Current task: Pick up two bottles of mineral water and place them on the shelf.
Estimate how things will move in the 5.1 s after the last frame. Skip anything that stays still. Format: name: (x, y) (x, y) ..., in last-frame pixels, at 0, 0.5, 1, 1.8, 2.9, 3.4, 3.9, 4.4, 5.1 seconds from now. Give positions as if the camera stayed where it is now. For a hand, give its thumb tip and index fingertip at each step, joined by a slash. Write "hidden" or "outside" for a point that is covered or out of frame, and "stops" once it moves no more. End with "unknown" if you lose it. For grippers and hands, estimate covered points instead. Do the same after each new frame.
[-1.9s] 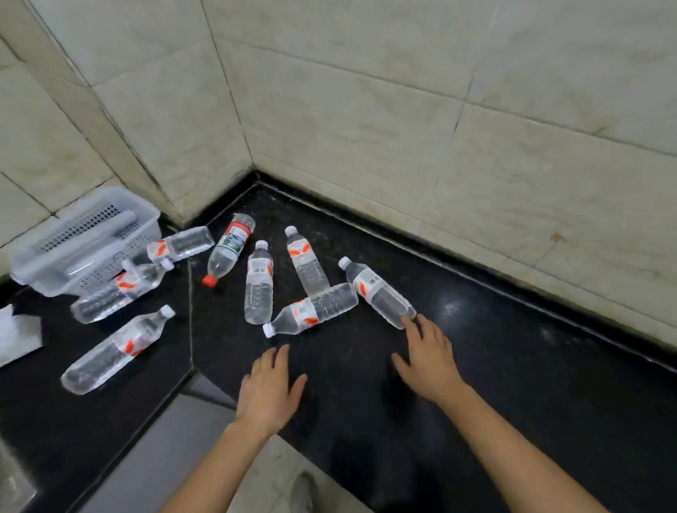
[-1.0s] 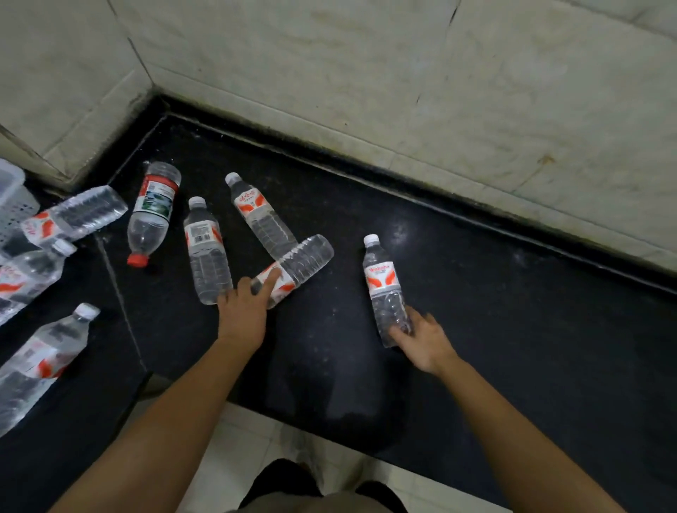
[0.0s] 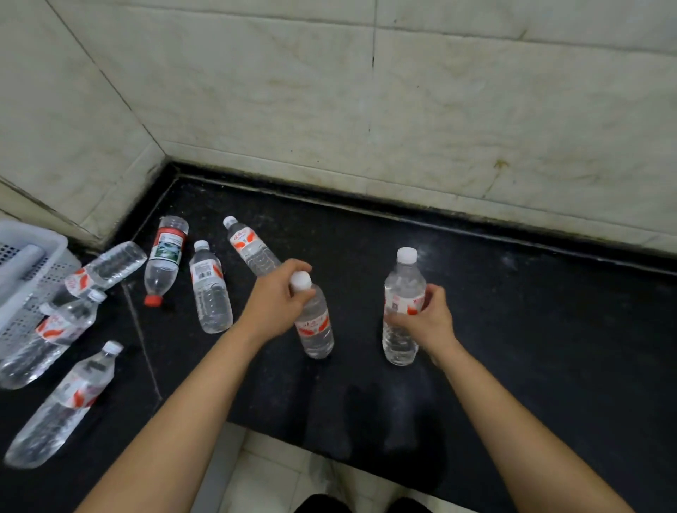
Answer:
white-capped water bottle: (403, 309) (415, 343) (495, 413) hidden hidden outside outside outside outside
white-capped water bottle: (312, 317) (347, 306) (423, 353) hidden hidden outside outside outside outside
left hand: (310, 289)/(309, 268) (358, 288)/(352, 274) (438, 290)/(441, 303) unknown
right hand: (386, 316)/(416, 291) (395, 362)/(420, 326) (495, 402)/(506, 385) unknown

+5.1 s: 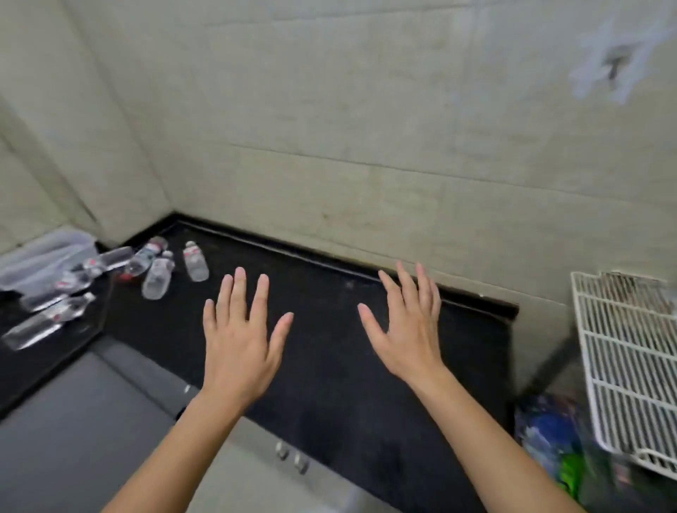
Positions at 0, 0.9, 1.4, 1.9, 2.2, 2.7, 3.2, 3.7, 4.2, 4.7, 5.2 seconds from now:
white-capped water bottle: (158, 277) (158, 277) (158, 277) (155, 279) (147, 292) (151, 298) (172, 231) (243, 208) (376, 287) outside outside
white-capped water bottle: (196, 261) (196, 261) (196, 261) (193, 259) (192, 268) (188, 293) (220, 241) (280, 239) (443, 385) outside outside
left hand: (285, 316)/(260, 285) (88, 273)/(71, 268) (148, 269)/(136, 261) (146, 280)/(147, 271) (130, 293)/(139, 283) (153, 275)/(142, 288) (163, 223)/(161, 219) (227, 207)/(228, 195) (359, 290)/(371, 271) outside outside
right hand: (363, 305)/(383, 273) (151, 270)/(162, 252) (177, 270)/(190, 257) (174, 274)/(182, 255) (176, 284)/(183, 261) (165, 284)/(192, 271) (190, 235)/(210, 223) (238, 228)/(270, 212) (384, 361)/(461, 360) outside outside

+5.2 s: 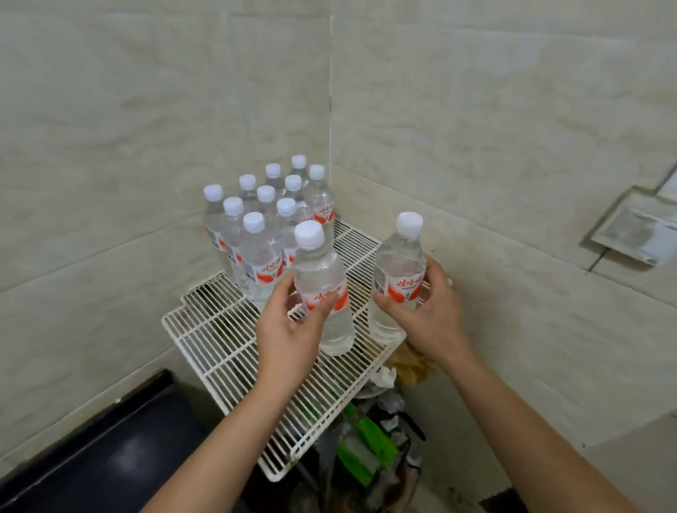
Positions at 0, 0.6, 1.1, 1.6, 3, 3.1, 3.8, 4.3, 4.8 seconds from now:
white-capped water bottle: (323, 290) (356, 252) (358, 248) (327, 231) hidden hidden hidden hidden hidden
white-capped water bottle: (398, 280) (384, 239) (388, 230) (348, 218) hidden hidden hidden hidden hidden
left hand: (335, 295)/(310, 263) (374, 253)/(343, 232) (356, 218)/(345, 203) (323, 199)/(310, 188) unknown
right hand: (375, 297)/(406, 253) (376, 257)/(378, 215) (375, 196)/(368, 188) (336, 186)/(330, 179) unknown

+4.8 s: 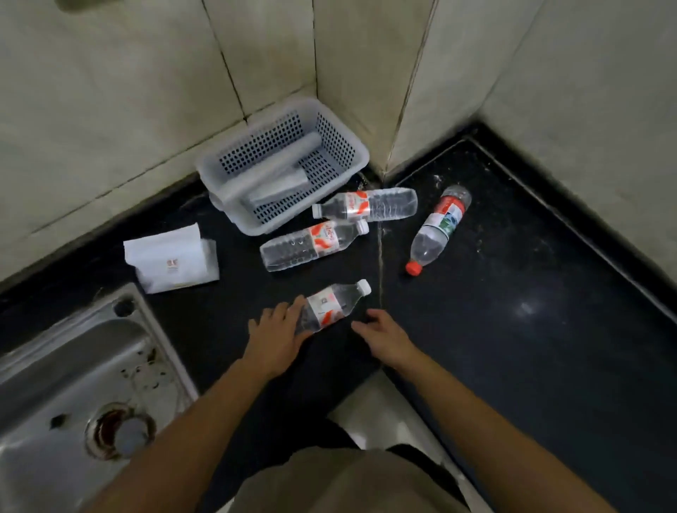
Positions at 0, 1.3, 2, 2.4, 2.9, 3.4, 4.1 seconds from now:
white-capped water bottle: (323, 308) (501, 236) hidden hidden hidden hidden hidden
white-capped water bottle: (312, 243) (596, 337) hidden hidden hidden hidden hidden
left hand: (310, 329)/(298, 295) (536, 242)/(501, 210) unknown
right hand: (350, 322)/(365, 312) (581, 329)/(622, 325) unknown

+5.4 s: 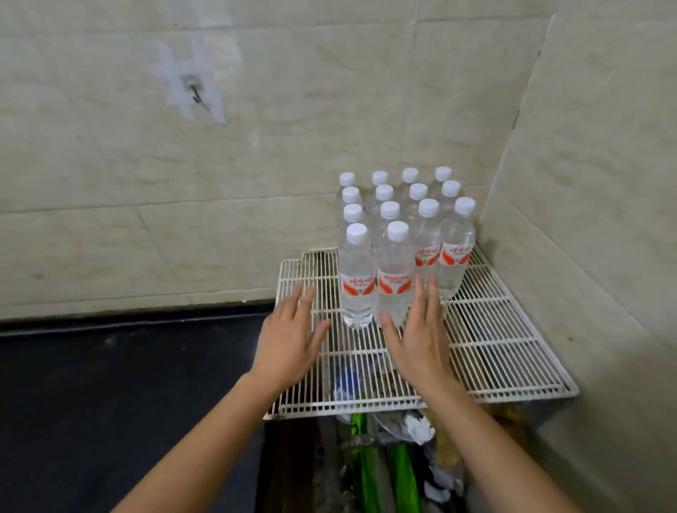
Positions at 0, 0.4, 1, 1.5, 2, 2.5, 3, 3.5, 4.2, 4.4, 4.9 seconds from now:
left hand: (329, 317)/(308, 284) (92, 446)/(43, 416) outside outside outside outside outside outside outside outside outside
right hand: (380, 310)/(422, 271) (203, 392)/(222, 334) outside outside outside outside outside outside outside outside outside

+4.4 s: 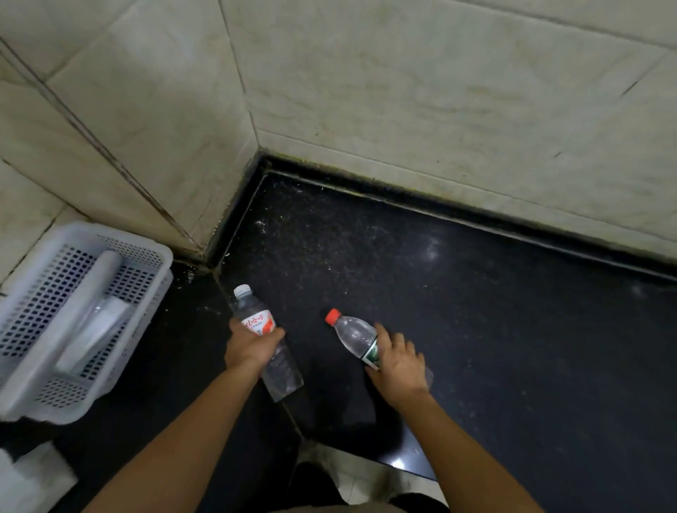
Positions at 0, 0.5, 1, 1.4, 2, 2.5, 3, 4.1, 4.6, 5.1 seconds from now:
white-capped water bottle: (267, 343) (422, 286) outside outside hidden hidden hidden outside outside outside
red-capped water bottle: (376, 348) (545, 285) outside outside hidden hidden hidden outside outside outside
left hand: (286, 330)/(246, 320) (458, 293)/(425, 237) outside outside unknown
right hand: (367, 365)/(380, 322) (552, 299)/(556, 284) outside outside unknown

